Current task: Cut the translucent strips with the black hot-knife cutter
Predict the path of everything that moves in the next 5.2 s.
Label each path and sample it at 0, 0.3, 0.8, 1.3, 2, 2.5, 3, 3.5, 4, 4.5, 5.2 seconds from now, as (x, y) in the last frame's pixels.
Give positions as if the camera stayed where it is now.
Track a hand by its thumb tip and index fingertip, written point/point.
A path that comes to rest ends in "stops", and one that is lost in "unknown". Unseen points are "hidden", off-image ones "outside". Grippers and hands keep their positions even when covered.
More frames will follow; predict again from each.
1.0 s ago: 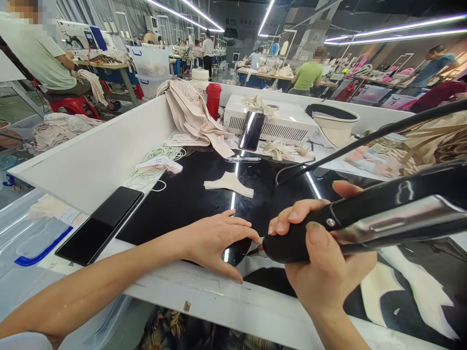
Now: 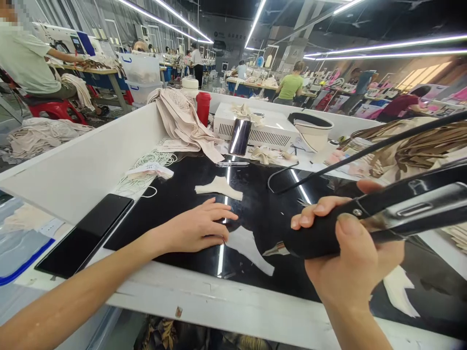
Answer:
black hot-knife cutter: (383, 212) (393, 205) (356, 192) (349, 193) (354, 219) (347, 224) (381, 217) (402, 216) (373, 212) (364, 214) (374, 218)
translucent fabric strip: (247, 245) (238, 238) (239, 242) (238, 243) (239, 245) (238, 244) (249, 245) (254, 249) stops
left hand: (223, 240)/(224, 245) (222, 218)/(234, 219) (246, 275)/(254, 237) (245, 277)/(252, 237) (242, 279)/(252, 236) (242, 278)/(253, 238) (238, 276)/(247, 244) (237, 289)/(248, 265) (239, 290)/(251, 265) (240, 288)/(252, 263) (235, 255)/(253, 250)
right hand: (331, 208)/(361, 184) (325, 207)/(357, 184) (304, 195)/(328, 178) (291, 199)/(317, 180) (303, 217)/(327, 189) (298, 227)/(320, 196) (318, 215)/(349, 194) (332, 209)/(371, 192) (309, 211)/(340, 189) (302, 213)/(329, 193) (311, 220)/(335, 195)

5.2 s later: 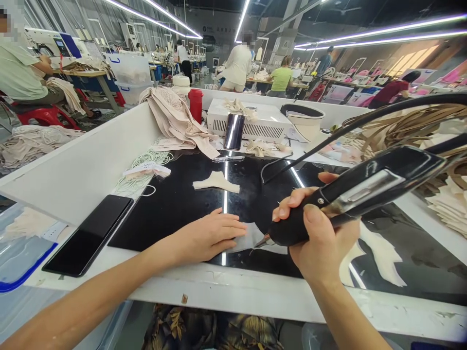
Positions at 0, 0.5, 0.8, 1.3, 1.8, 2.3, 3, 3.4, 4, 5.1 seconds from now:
black hot-knife cutter: (355, 194) (362, 196) (365, 197) (364, 200) (364, 205) (348, 206) (422, 207) (426, 208) (433, 213) hidden
translucent fabric strip: (252, 237) (253, 238) (254, 238) (253, 239) (252, 240) (249, 241) (255, 240) (259, 241) (261, 240) (264, 248)
left hand: (235, 245)/(252, 238) (234, 251)/(251, 246) (235, 258)/(252, 253) (236, 262)/(254, 254) (235, 263)/(254, 253) (237, 269)/(253, 254) (241, 267)/(251, 252) (252, 271)/(266, 256) (251, 272)/(265, 256) (254, 257)/(260, 240)
right hand: (300, 202)/(322, 178) (305, 201)/(324, 179) (306, 204)/(328, 180) (301, 208)/(322, 183) (298, 212)/(322, 185) (286, 216)/(310, 188) (333, 207)/(362, 186) (334, 209)/(364, 187) (341, 208)/(375, 187) unknown

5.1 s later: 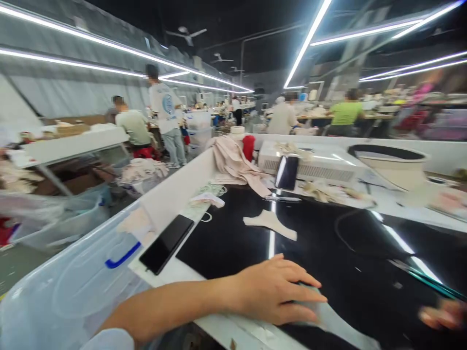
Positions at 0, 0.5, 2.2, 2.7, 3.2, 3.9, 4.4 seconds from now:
translucent fabric strip: (332, 319) (312, 298) (306, 300) (302, 292) (285, 274) (271, 217) (266, 217)
left hand: (317, 325)/(325, 305) (300, 300)/(312, 283) (291, 287)/(299, 288) (297, 287)/(307, 278) (293, 272)/(288, 258) (266, 215)/(265, 205) (260, 214)/(266, 206)

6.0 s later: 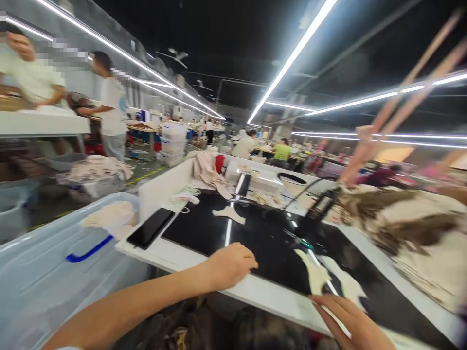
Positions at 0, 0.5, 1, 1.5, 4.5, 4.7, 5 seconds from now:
translucent fabric strip: hidden hidden hidden (328, 261) hidden (240, 259) (240, 258)
left hand: (251, 271)/(258, 273) (255, 277)/(265, 289) (276, 284)/(280, 288) (297, 278)/(311, 262) (234, 246)/(243, 244) (237, 232)/(240, 244) (244, 246)/(242, 249)

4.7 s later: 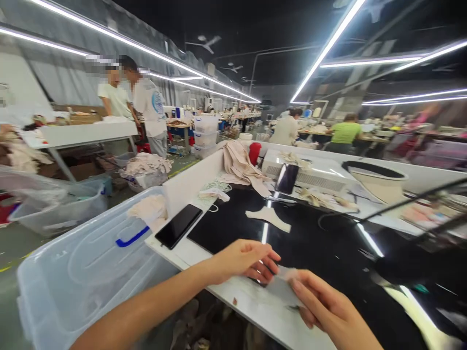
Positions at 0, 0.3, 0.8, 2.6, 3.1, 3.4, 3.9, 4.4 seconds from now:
translucent fabric strip: (283, 286) (283, 287) (277, 275) (287, 268) (283, 262) stops
left hand: (279, 251)/(283, 265) (291, 274)/(285, 274) (280, 256)/(273, 259) (280, 256)/(279, 256) (278, 246)/(276, 250) (277, 241)/(270, 241) stops
right hand: (293, 283)/(285, 292) (285, 278)/(279, 290) (303, 282)/(295, 285) unknown

